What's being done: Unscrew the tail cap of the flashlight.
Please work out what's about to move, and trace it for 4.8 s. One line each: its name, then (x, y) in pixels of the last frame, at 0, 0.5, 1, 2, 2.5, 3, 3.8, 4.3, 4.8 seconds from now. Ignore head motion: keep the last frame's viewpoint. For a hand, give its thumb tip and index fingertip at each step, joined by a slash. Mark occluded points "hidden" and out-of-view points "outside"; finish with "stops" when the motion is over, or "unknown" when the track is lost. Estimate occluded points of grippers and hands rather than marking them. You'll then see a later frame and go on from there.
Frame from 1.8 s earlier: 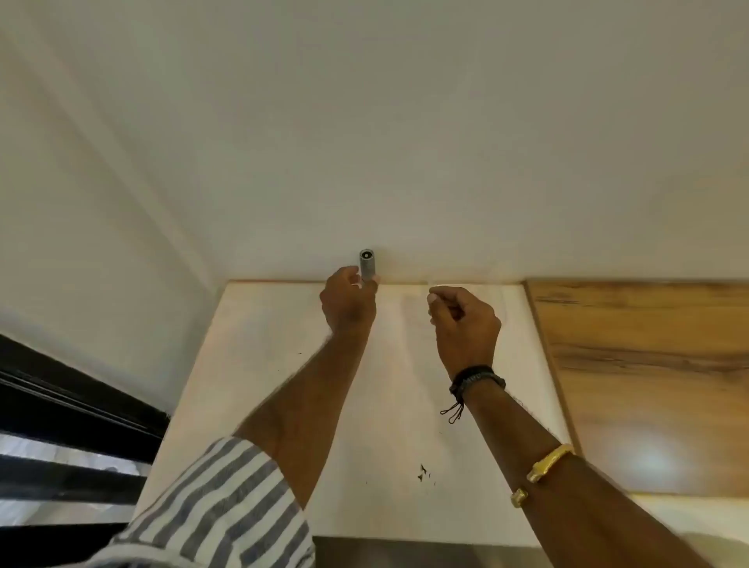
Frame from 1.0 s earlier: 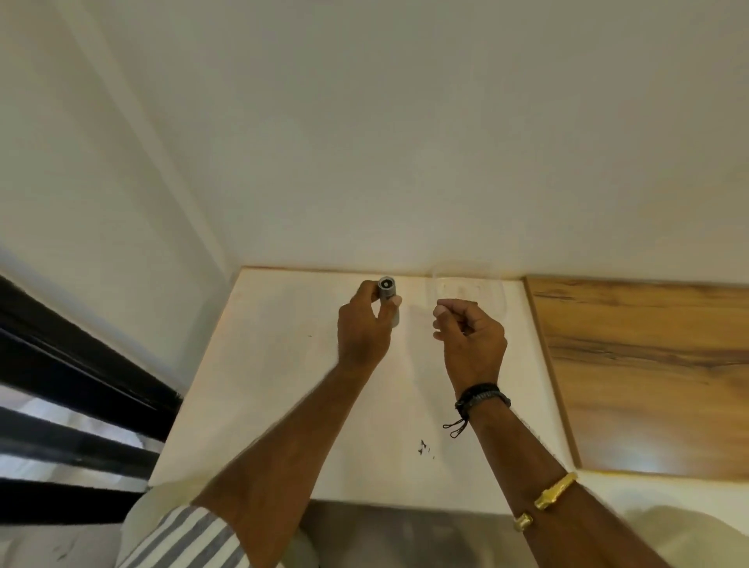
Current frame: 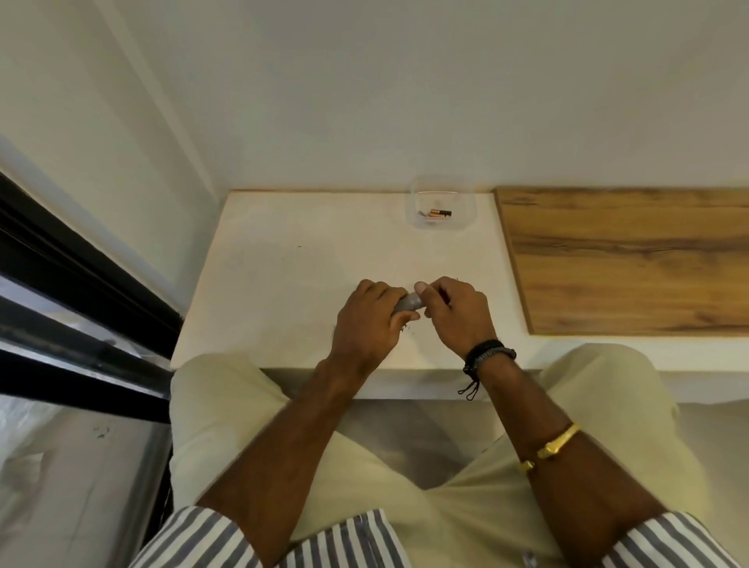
grey flashlight tail cap: (419, 300) (411, 302) (419, 310) (419, 313) (423, 314) (424, 312) (421, 316) (426, 313) (454, 298)
right hand: (422, 281)/(424, 300) (415, 287)/(420, 297) (426, 295)/(429, 299) (420, 306)/(426, 294) (422, 310)/(428, 297) (423, 317)/(424, 294) (423, 310)/(425, 303) (429, 323)/(425, 306) (448, 302)/(456, 292)

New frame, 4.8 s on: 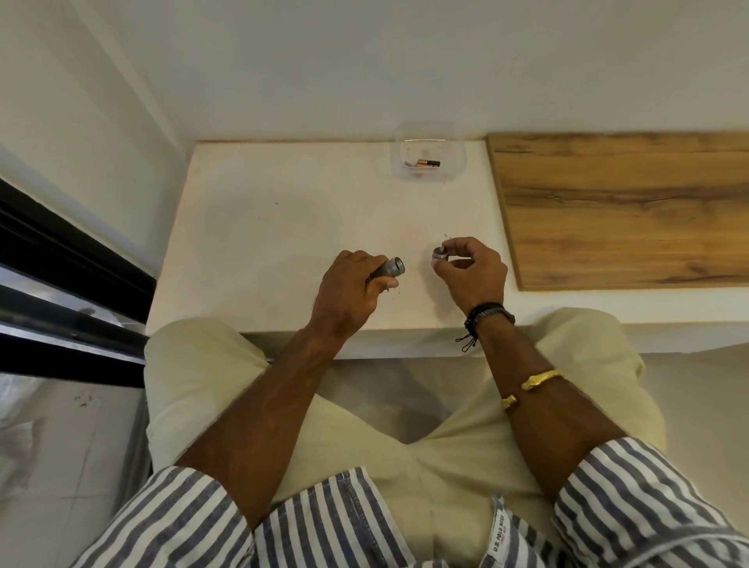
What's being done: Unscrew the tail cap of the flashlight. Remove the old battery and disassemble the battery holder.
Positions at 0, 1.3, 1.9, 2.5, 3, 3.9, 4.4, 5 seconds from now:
grey flashlight body: (385, 269) (393, 259) (360, 233) stops
black battery holder: hidden (410, 263) (427, 248) (426, 246) (402, 254) (402, 267) (398, 279) (398, 268)
left hand: (390, 276)/(385, 268) (385, 257)/(391, 248) (362, 241)/(366, 232) (362, 242)/(356, 223) (384, 251)/(383, 240) (404, 288)/(399, 253) (395, 292)/(397, 268) (401, 279)/(396, 255)
right hand: (435, 258)/(442, 248) (418, 262)/(405, 262) (438, 250)/(437, 250) (434, 253)/(434, 254) (414, 261)/(411, 260) (411, 272)/(412, 250) (403, 281)/(405, 266) (408, 272)/(404, 262)

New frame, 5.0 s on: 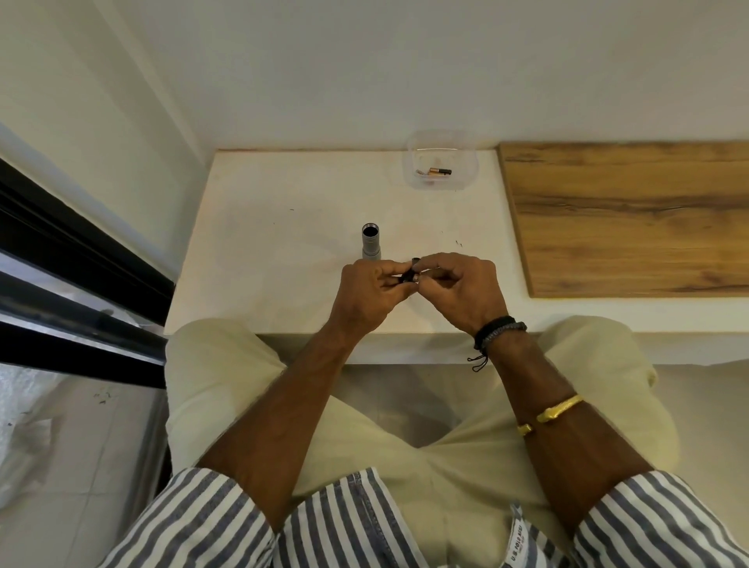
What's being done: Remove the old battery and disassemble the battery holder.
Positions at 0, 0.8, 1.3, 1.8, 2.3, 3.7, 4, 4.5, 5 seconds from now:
copper AAA battery: (420, 273) (466, 261) (460, 263) hidden hidden hidden (460, 267) stops
copper AAA battery: hidden hidden (405, 269) (405, 267) (416, 280) (388, 402) stops
left hand: (413, 284)/(408, 260) (401, 274)/(404, 269) (399, 271)/(411, 270) (402, 272)/(405, 249) (405, 278)/(407, 262) (401, 268)/(398, 254) (392, 266)/(389, 254) (396, 278)/(402, 264) (398, 283)/(403, 270)
right hand: (420, 276)/(416, 267) (466, 266)/(467, 260) (460, 266)/(462, 260) (460, 256)/(460, 249) (420, 272)/(417, 270) (421, 272)/(418, 270) (407, 310)/(419, 303) (433, 291)/(432, 285) (426, 282)/(421, 277)

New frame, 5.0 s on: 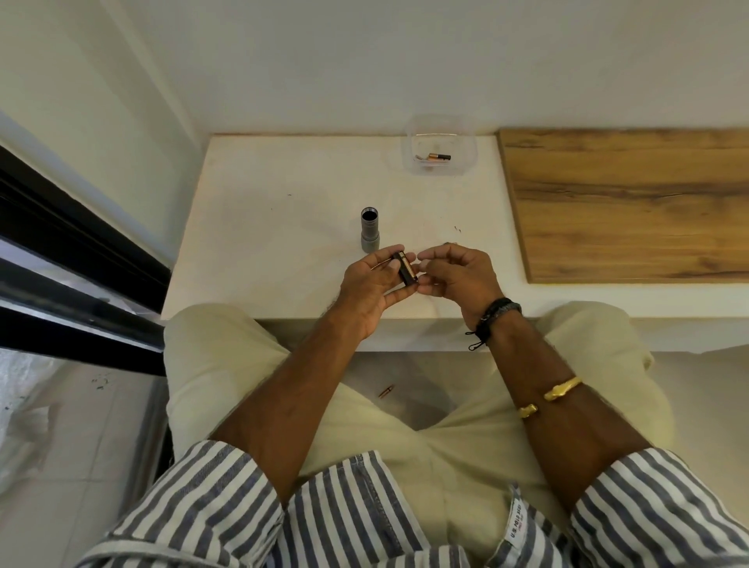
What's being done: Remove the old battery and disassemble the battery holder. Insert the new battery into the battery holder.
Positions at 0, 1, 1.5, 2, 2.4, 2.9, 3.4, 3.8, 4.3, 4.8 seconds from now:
black battery holder: (405, 268) (307, 250) (306, 250) (305, 250) (326, 243) (359, 228) (400, 254) (409, 266) (393, 281) (391, 290)
copper AAA battery: (386, 391) hidden hidden hidden hidden (466, 237) (464, 248) stops
copper AAA battery: (408, 267) (306, 245) (305, 245) (305, 245) (327, 239) (360, 224) (396, 253) (411, 266) (396, 282) (398, 288)
left hand: (397, 268)/(402, 256) (304, 250)/(311, 240) unknown

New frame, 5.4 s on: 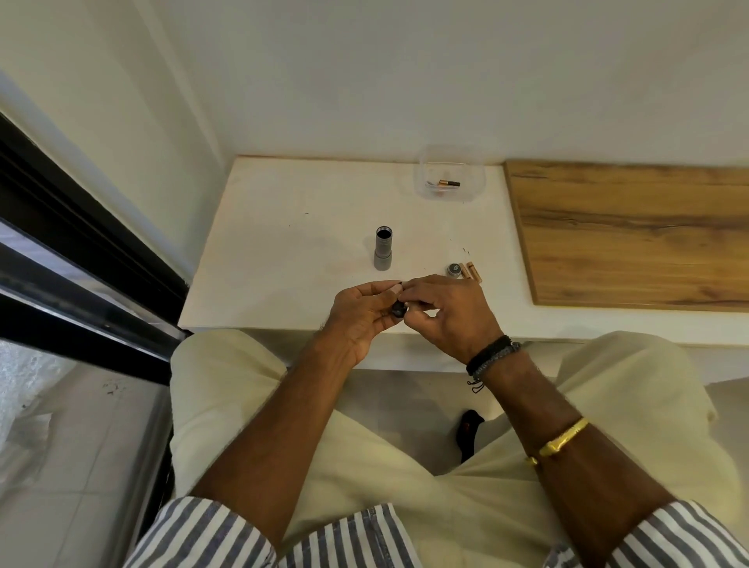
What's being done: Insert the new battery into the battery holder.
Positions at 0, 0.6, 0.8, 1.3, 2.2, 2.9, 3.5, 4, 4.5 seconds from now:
black battery holder: (399, 306) (407, 292) (410, 287) (417, 285) (422, 273) (425, 272) (430, 272) (421, 282) (414, 271)
copper AAA battery: (415, 295) (420, 288) (456, 272) (480, 275) (481, 284) stops
black and copper battery: (449, 183) (449, 183) (449, 183) (449, 183) (449, 183) (443, 208) (435, 238) (426, 274) (414, 265)
left hand: (397, 291)/(400, 287) (407, 282)/(404, 273) (406, 281)/(408, 273) (411, 285)/(413, 276) (418, 271)/(421, 264) (418, 270)/(423, 263) (428, 271)/(427, 262) (418, 281)/(417, 269) (411, 271)/(413, 260)
right hand: (412, 304)/(400, 297) (426, 294)/(424, 287) (459, 284)/(460, 270) (487, 273)/(485, 266) (459, 178)/(454, 175) (449, 174)/(436, 173) (436, 240)/(437, 226) (426, 276)/(425, 261) (428, 276)/(419, 267)

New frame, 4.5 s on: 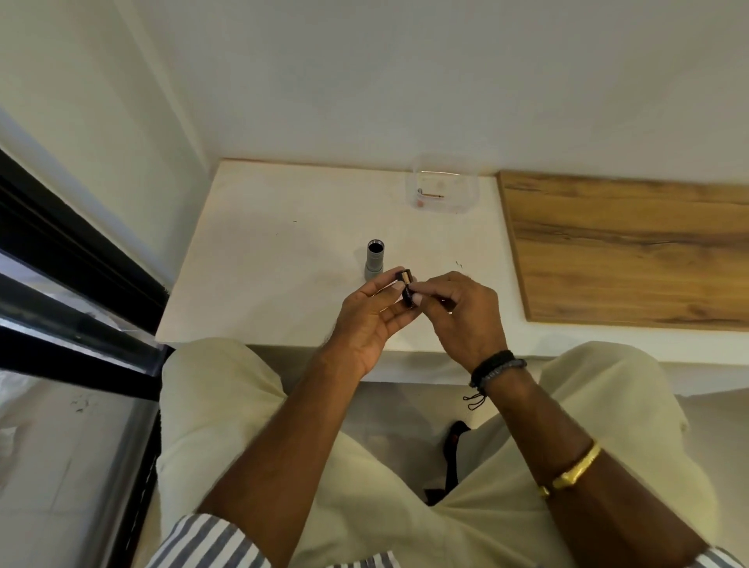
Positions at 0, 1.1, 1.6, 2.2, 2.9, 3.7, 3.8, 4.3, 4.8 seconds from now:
black battery holder: (407, 288) (407, 286) (409, 298) (418, 296) (411, 302) (416, 303) (412, 299) (399, 291) (406, 277)
copper AAA battery: (432, 196) (430, 196) (442, 173) (442, 273) (426, 299) (416, 302) (412, 298) hidden hidden
left hand: (404, 289)/(406, 276) (398, 282)/(406, 279) (401, 292)/(409, 290) (414, 291)/(424, 286) (406, 297)/(414, 291) (411, 304)/(419, 296) (407, 299)/(417, 292) (395, 286)/(404, 286) (400, 278)/(418, 272)
right hand: (421, 295)/(412, 285) (442, 188)/(438, 188) (450, 182)/(441, 161) (444, 284)/(441, 262) (437, 293)/(427, 286) (413, 325)/(424, 312) (411, 322)/(425, 312) (439, 202)/(438, 196) (420, 191)/(441, 182)

